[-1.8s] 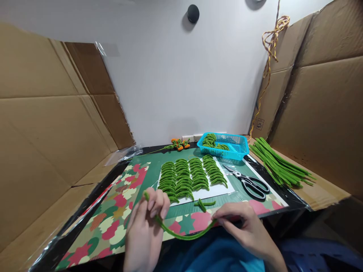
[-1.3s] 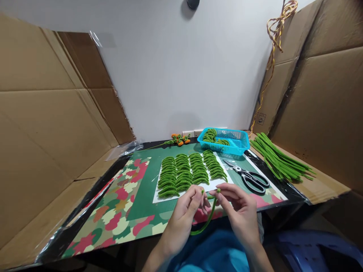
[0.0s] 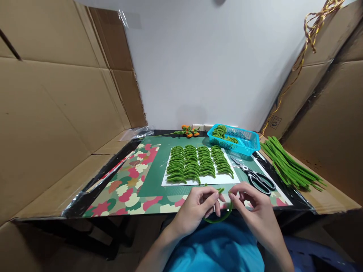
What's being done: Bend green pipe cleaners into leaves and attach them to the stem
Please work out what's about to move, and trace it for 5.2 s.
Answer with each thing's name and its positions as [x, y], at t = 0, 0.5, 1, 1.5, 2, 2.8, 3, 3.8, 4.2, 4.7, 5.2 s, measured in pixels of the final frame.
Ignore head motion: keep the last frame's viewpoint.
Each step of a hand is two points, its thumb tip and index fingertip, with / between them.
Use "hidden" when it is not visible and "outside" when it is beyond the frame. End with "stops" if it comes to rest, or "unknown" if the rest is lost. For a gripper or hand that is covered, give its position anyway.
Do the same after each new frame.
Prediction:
green pipe cleaner: [218, 220] [220, 212] [218, 207] [219, 206] [216, 209] [216, 211] [216, 208] [213, 205] [225, 202] [231, 197] [236, 195]
left hand: [222, 193]/[224, 206] [226, 197]/[226, 204] [227, 196]/[224, 204] [228, 199]/[231, 204] [227, 198]/[228, 202] [228, 199]/[230, 203] [228, 200]/[230, 203] [229, 206]/[230, 206] [220, 192]/[232, 218] [214, 187]/[221, 210] [217, 190]/[215, 212]
right hand: [230, 194]/[230, 199] [236, 195]/[236, 198] [230, 200]/[229, 203] [230, 199]/[228, 201] [227, 198]/[226, 199] [228, 197]/[228, 199] [228, 195]/[226, 197] [229, 194]/[226, 200] [244, 190]/[240, 192] [256, 189]/[253, 187] [259, 188]/[256, 187]

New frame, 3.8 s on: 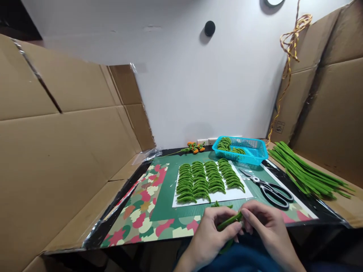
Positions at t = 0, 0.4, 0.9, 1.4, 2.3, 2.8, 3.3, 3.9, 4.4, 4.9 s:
green pipe cleaner: [228, 224] [239, 219] [245, 213] [250, 210] [248, 206] [252, 209] [245, 201] [238, 203] [249, 203] [268, 200]
left hand: [244, 223]/[246, 224] [231, 208]/[250, 238] [225, 203]/[237, 229] [228, 206]/[231, 231] [224, 201]/[228, 220] [228, 205]/[229, 228] [223, 197]/[228, 207] [228, 203]/[233, 202] [243, 200]/[240, 202] [268, 194]/[263, 195]
right hand: [242, 209]/[240, 217] [257, 204]/[254, 207] [270, 202]/[267, 200] [273, 201]/[271, 199] [274, 200]/[272, 199] [275, 200]/[274, 200] [268, 199]/[268, 199] [262, 203]/[262, 203] [275, 203]/[273, 199] [265, 204]/[266, 199]

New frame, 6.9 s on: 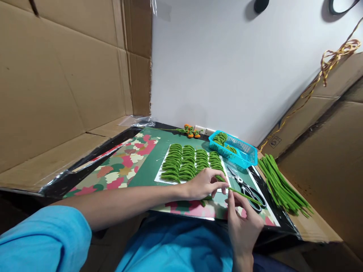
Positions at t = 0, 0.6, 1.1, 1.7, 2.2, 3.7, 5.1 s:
right hand: [231, 194]/[228, 194] [237, 195]/[235, 191] [235, 196]/[234, 192] [232, 197]/[232, 193] [231, 198]/[230, 195] [236, 197]/[232, 192] [233, 195]/[228, 190]

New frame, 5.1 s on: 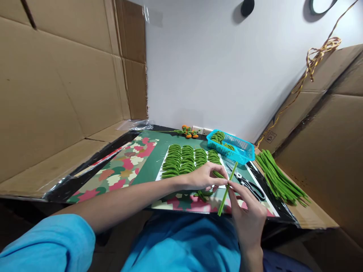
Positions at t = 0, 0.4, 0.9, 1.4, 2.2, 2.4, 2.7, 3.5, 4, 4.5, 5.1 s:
green pipe cleaner: [229, 182] [227, 183] [230, 187] [229, 181] [222, 183] [226, 182] [231, 184] [240, 183] [247, 181] [231, 182] [223, 180]
left hand: [232, 184]/[226, 182] [230, 185]/[227, 184] [222, 184]/[226, 190] [225, 183]/[226, 189] [226, 185]/[224, 185] [225, 182]/[226, 186] [227, 186]/[223, 194] [225, 164]/[224, 178] [228, 188]/[223, 187] [225, 178]/[220, 180] [227, 179]/[223, 180]
right hand: [231, 189]/[227, 184] [231, 189]/[227, 183] [232, 189]/[225, 183] [229, 182]/[227, 191] [228, 189]/[222, 183] [228, 187]/[223, 185] [231, 182]/[232, 195] [241, 182]/[239, 189] [247, 183]/[248, 185] [231, 183]/[231, 183] [219, 184]/[218, 184]

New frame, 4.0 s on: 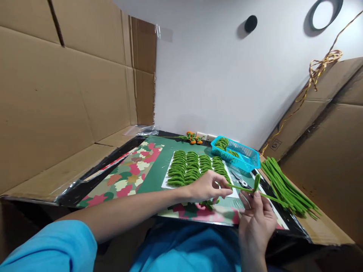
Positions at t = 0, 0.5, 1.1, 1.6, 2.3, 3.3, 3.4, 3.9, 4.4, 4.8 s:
green pipe cleaner: [255, 190] [239, 190] [231, 187] [229, 187] [236, 189] [233, 186] [234, 186] [233, 187] [235, 183] [234, 180]
left hand: [236, 196]/[231, 195] [233, 186]/[227, 187] [235, 187]/[230, 188] [236, 186]/[231, 191] [239, 196]/[234, 199] [238, 195]/[230, 194] [238, 195]/[229, 193] [240, 192]/[231, 192] [239, 189]/[228, 192] [237, 185]/[223, 188]
right hand: [256, 192]/[256, 194] [239, 191]/[239, 191] [226, 192]/[225, 192] [227, 193]/[225, 196] [232, 192]/[236, 199] [236, 190]/[234, 199] [237, 190]/[235, 196] [247, 190]/[248, 190] [240, 189]/[242, 188] [236, 188]/[235, 187]

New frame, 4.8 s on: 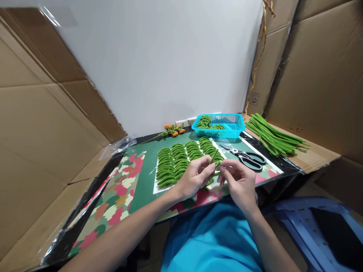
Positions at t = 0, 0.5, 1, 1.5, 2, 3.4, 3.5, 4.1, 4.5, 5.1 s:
green pipe cleaner: [215, 160] [213, 158] [215, 160] [214, 162] [213, 165] [211, 167] [211, 167] [210, 158] [211, 161] [212, 167]
left hand: [218, 164]/[208, 172] [217, 162]/[209, 167] [221, 165]/[211, 172] [219, 168]/[214, 171] [216, 170]/[212, 174] [210, 175]/[207, 180] [210, 175]/[206, 180] [219, 164]/[214, 168] [222, 169]/[213, 169] [215, 174]/[212, 176]
right hand: [219, 167]/[219, 166] [219, 166]/[218, 165] [221, 165]/[220, 161] [221, 169]/[217, 164] [218, 170]/[214, 166] [216, 172]/[209, 170] [216, 173]/[210, 171] [222, 167]/[221, 160] [220, 169]/[217, 165] [218, 172]/[216, 175]

